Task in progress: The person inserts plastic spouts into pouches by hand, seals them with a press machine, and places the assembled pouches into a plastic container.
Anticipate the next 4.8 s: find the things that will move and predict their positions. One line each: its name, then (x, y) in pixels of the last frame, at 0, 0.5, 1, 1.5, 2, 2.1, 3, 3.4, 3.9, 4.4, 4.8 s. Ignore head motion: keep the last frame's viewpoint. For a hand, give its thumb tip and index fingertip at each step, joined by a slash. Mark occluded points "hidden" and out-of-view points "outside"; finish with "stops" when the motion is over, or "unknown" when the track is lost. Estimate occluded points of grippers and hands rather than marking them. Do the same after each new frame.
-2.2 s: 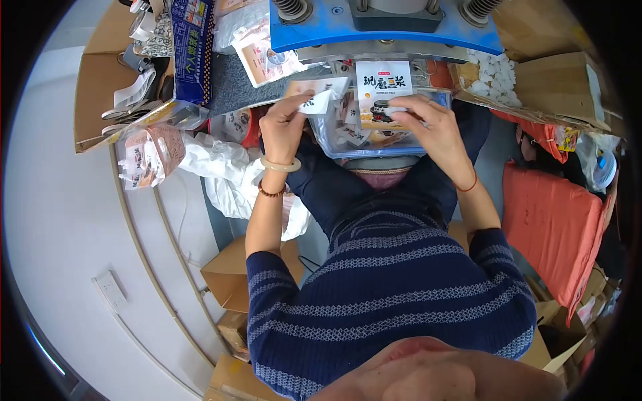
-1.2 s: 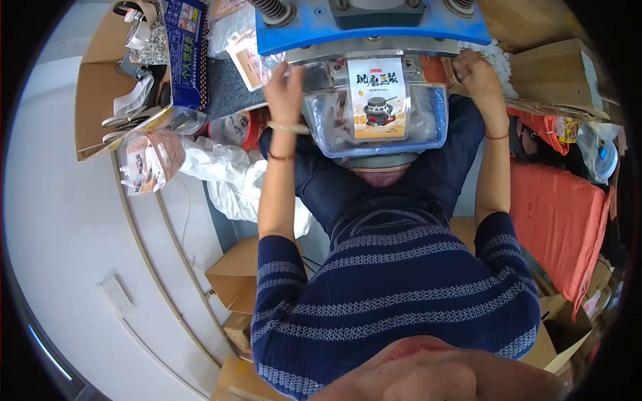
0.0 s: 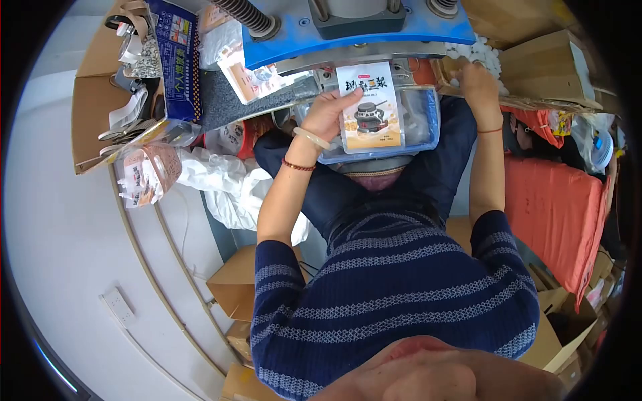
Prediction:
printed soy milk pouch: (261, 76) (282, 104) (345, 117) (367, 106) (364, 102) (364, 102) hidden hidden hidden hidden hidden
printed soy milk pouch: hidden hidden (258, 78) (258, 78) (275, 102) (286, 102) (364, 104) (364, 99) (364, 99) hidden hidden
printed soy milk pouch: hidden hidden hidden hidden hidden hidden (250, 86) (250, 86) (281, 104) (294, 111) (343, 115)
white plastic spout: hidden (456, 65) (364, 99) hidden hidden hidden hidden hidden hidden hidden hidden
white plastic spout: hidden hidden hidden hidden (447, 79) (414, 88) hidden hidden (361, 63) hidden hidden
left hand: (357, 92)/(363, 90) (279, 115)/(286, 98) (344, 130)/(345, 125) (359, 92)/(365, 92) (276, 116)/(281, 98) (278, 115)/(282, 104) (352, 90)/(361, 94) (297, 80)/(274, 62) (287, 110)/(294, 91) (285, 116)/(292, 99) (344, 118)/(344, 115)
right hand: (458, 69)/(462, 66) (462, 67)/(461, 59) (371, 105)/(368, 89) (451, 66)/(454, 63) (446, 77)/(447, 66) (421, 95)/(419, 82) (445, 70)/(449, 63) (448, 79)/(446, 75) (453, 78)/(450, 74) stops

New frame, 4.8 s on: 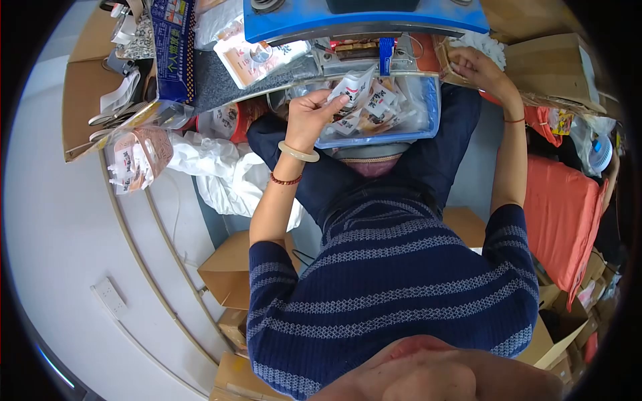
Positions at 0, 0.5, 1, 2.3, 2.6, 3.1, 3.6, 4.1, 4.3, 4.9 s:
printed soy milk pouch: (349, 92) (355, 88) (384, 111) (367, 83) hidden hidden hidden hidden hidden hidden
printed soy milk pouch: (259, 56) (259, 56) (259, 56) (329, 93) (362, 122) (370, 85) (370, 85) hidden hidden hidden
printed soy milk pouch: hidden hidden hidden (256, 57) (256, 57) (256, 57) (304, 84) (365, 123) (372, 87) (370, 81)
printed soy milk pouch: hidden hidden hidden hidden hidden hidden hidden (260, 58) (260, 58) (273, 81)
white plastic spout: hidden (451, 63) (392, 89) (366, 44) hidden hidden hidden hidden hidden hidden
white plastic spout: hidden hidden hidden (360, 77) (379, 81) hidden hidden hidden hidden hidden
white plastic spout: hidden hidden hidden hidden hidden hidden (384, 97) (378, 76) (366, 43) hidden
left hand: (345, 100)/(344, 97) (353, 99)/(350, 96) (362, 116)/(363, 114) (318, 101)/(320, 88) (354, 114)/(359, 111) (322, 61)/(322, 60) (294, 99)/(295, 86) (359, 106)/(364, 107) (359, 63)/(368, 67) (276, 98)/(280, 81)
right hand: (458, 68)/(457, 63) (464, 64)/(459, 55) (400, 82)/(393, 73) (376, 88)/(370, 72) (381, 81)/(378, 67) (461, 50)/(459, 40) (391, 101)/(388, 87) (382, 78)/(379, 67) (455, 55)/(462, 51) (438, 73)/(438, 61)

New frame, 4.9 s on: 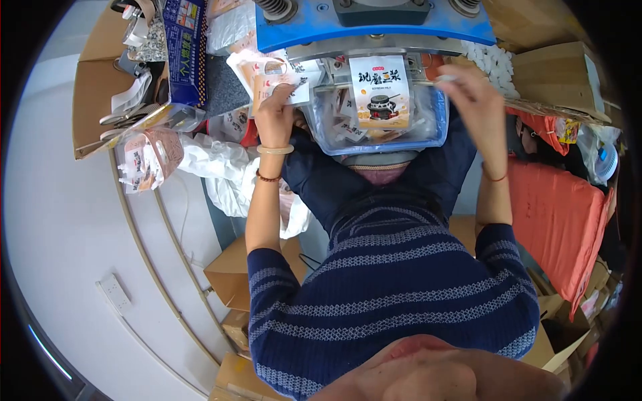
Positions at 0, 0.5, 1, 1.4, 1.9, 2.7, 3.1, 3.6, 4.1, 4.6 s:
printed soy milk pouch: (284, 88) (365, 119) (379, 96) (379, 95) hidden hidden hidden hidden hidden hidden
printed soy milk pouch: hidden (276, 73) (276, 73) (287, 88) (354, 102) (378, 90) (378, 90) (378, 90) hidden hidden
printed soy milk pouch: hidden hidden hidden hidden (269, 71) (269, 71) (301, 80) (281, 83) (366, 109) (380, 97)
white plastic spout: (443, 79) (381, 97) hidden hidden hidden hidden hidden hidden hidden hidden
white plastic spout: hidden hidden hidden (474, 67) (369, 85) hidden hidden hidden hidden hidden
white plastic spout: hidden hidden hidden hidden hidden hidden (389, 99) (387, 102) (378, 90) hidden
left hand: (287, 105)/(291, 88) (357, 125)/(361, 122) (369, 82)/(376, 82) (288, 103)/(291, 90) (349, 113)/(348, 103) (308, 72)/(286, 55) (296, 113)/(300, 94) (281, 96)/(287, 80) (356, 117)/(356, 114) (371, 78)/(376, 78)
right hand: (445, 84)/(445, 73) (390, 95)/(390, 82) (474, 69)/(481, 66) (478, 64)/(475, 60) (377, 87)/(379, 76) (470, 59)/(471, 44) (395, 106)/(394, 92) (390, 111)/(388, 97) (386, 90)/(387, 74) (470, 69)/(474, 66)

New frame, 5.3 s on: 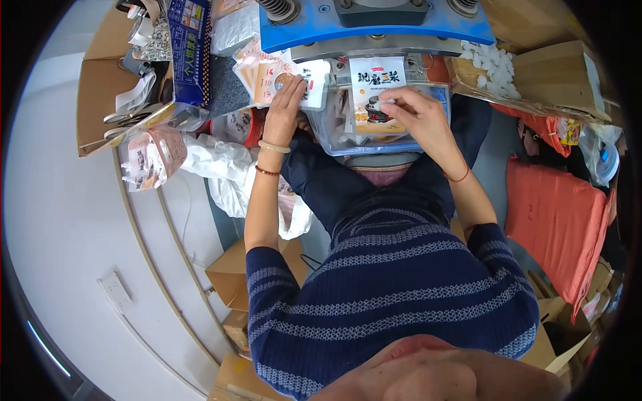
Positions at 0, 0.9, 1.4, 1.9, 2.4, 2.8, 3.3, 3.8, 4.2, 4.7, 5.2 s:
printed soy milk pouch: (293, 84) (380, 104) (380, 94) (380, 94) hidden hidden hidden hidden hidden hidden hidden
printed soy milk pouch: hidden (286, 77) (294, 82) (336, 106) (369, 116) (377, 97) (379, 95) hidden hidden hidden hidden
printed soy milk pouch: hidden hidden hidden (277, 71) (277, 71) (277, 71) (295, 84) (355, 102) (384, 94) (374, 86) (374, 86)
printed soy milk pouch: hidden hidden hidden hidden hidden hidden hidden (279, 71) (279, 71) (290, 89) (362, 104)
white plastic spout: (383, 104) (380, 57) (379, 57) (377, 56) hidden hidden hidden hidden hidden hidden hidden
white plastic spout: hidden hidden hidden hidden hidden hidden (477, 70) (369, 93) (377, 53) (378, 58) (378, 65)
white plastic spout: hidden hidden hidden hidden hidden hidden hidden hidden hidden (471, 67) (378, 92)
left hand: (292, 105)/(303, 85) (367, 88)/(374, 90) (303, 95)/(296, 76) (336, 113)/(332, 105) (363, 125)/(364, 123) (370, 79)/(377, 79) (298, 102)/(304, 84) (345, 112)/(345, 106) (369, 80)/(374, 79) (295, 103)/(296, 90) (349, 116)/(351, 108)
right hand: (386, 112)/(384, 102) (439, 67)/(441, 51) (477, 62)/(480, 52) (394, 105)/(386, 80) (391, 100)/(383, 85) (460, 67)/(465, 58) (479, 69)/(476, 57) (380, 96)/(375, 83) (471, 66)/(482, 70) (467, 74)/(472, 65) (385, 98)/(381, 84)

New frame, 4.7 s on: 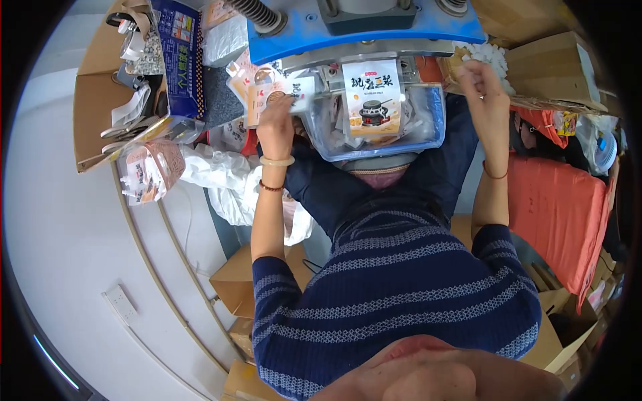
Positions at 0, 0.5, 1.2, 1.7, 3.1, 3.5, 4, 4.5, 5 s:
printed soy milk pouch: (283, 98) (354, 112) (372, 96) (372, 96) hidden hidden hidden hidden hidden
printed soy milk pouch: hidden (257, 83) (257, 83) (314, 107) (372, 97) hidden hidden hidden hidden
printed soy milk pouch: hidden hidden hidden (261, 78) (290, 96) (356, 109) (374, 101) (375, 101) hidden
printed soy milk pouch: hidden hidden hidden hidden hidden (259, 79) (259, 79) (280, 96) (321, 111)
white plastic spout: (463, 66) (370, 99) hidden hidden hidden hidden hidden hidden hidden
white plastic spout: hidden hidden hidden hidden (398, 104) (371, 97) hidden hidden hidden
left hand: (290, 111)/(290, 99) (343, 123)/(345, 115) (300, 75)/(293, 72) (302, 120)/(305, 104) (287, 116)/(288, 101) (344, 123)/(346, 112) (360, 81)/(365, 79) (302, 113)/(299, 89) (322, 114)/(320, 105)
right hand: (460, 74)/(464, 64) (378, 105)/(373, 91) (455, 53)/(458, 48) (382, 114)/(380, 101) (406, 111)/(405, 99) (373, 101)/(371, 85) (455, 57)/(454, 46) (462, 63)/(461, 51) (399, 125)/(397, 112)

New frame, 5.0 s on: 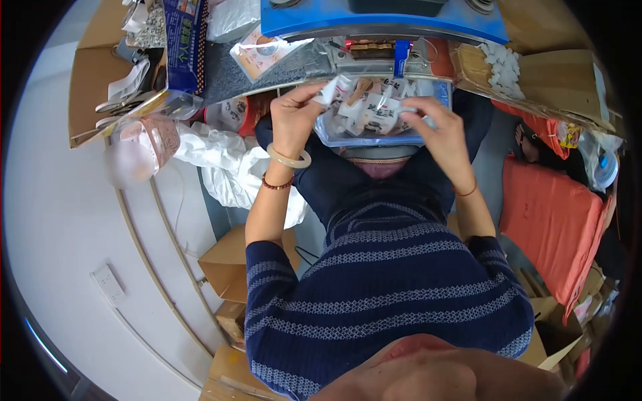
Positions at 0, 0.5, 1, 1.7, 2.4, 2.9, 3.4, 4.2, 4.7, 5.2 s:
printed soy milk pouch: (329, 92) (372, 126) (383, 89) (383, 87) hidden hidden hidden hidden hidden hidden
printed soy milk pouch: (265, 52) (265, 52) (265, 52) (288, 82) (364, 98) (381, 120) (384, 88) (385, 98) stops
white plastic spout: (405, 108) (390, 88) (386, 71) (380, 47) hidden hidden hidden hidden hidden hidden
white plastic spout: hidden hidden hidden hidden (382, 83) (389, 68) hidden hidden hidden hidden
left hand: (329, 96)/(327, 86) (373, 116)/(379, 114) (376, 69)/(383, 69) (287, 93)/(298, 77) (361, 105)/(358, 102) (381, 110)/(387, 103) (384, 73)/(389, 68) (357, 102)/(351, 86) (374, 109)/(362, 91) (305, 86)/(304, 87)
right hand: (409, 115)/(408, 101) (395, 93)/(392, 80) (479, 55)/(485, 50) (481, 55)/(483, 50) (393, 95)/(393, 77) (413, 71)/(413, 54) (448, 135)/(440, 122) (462, 274)/(460, 270) (399, 272)/(394, 269) (446, 78)/(453, 74)

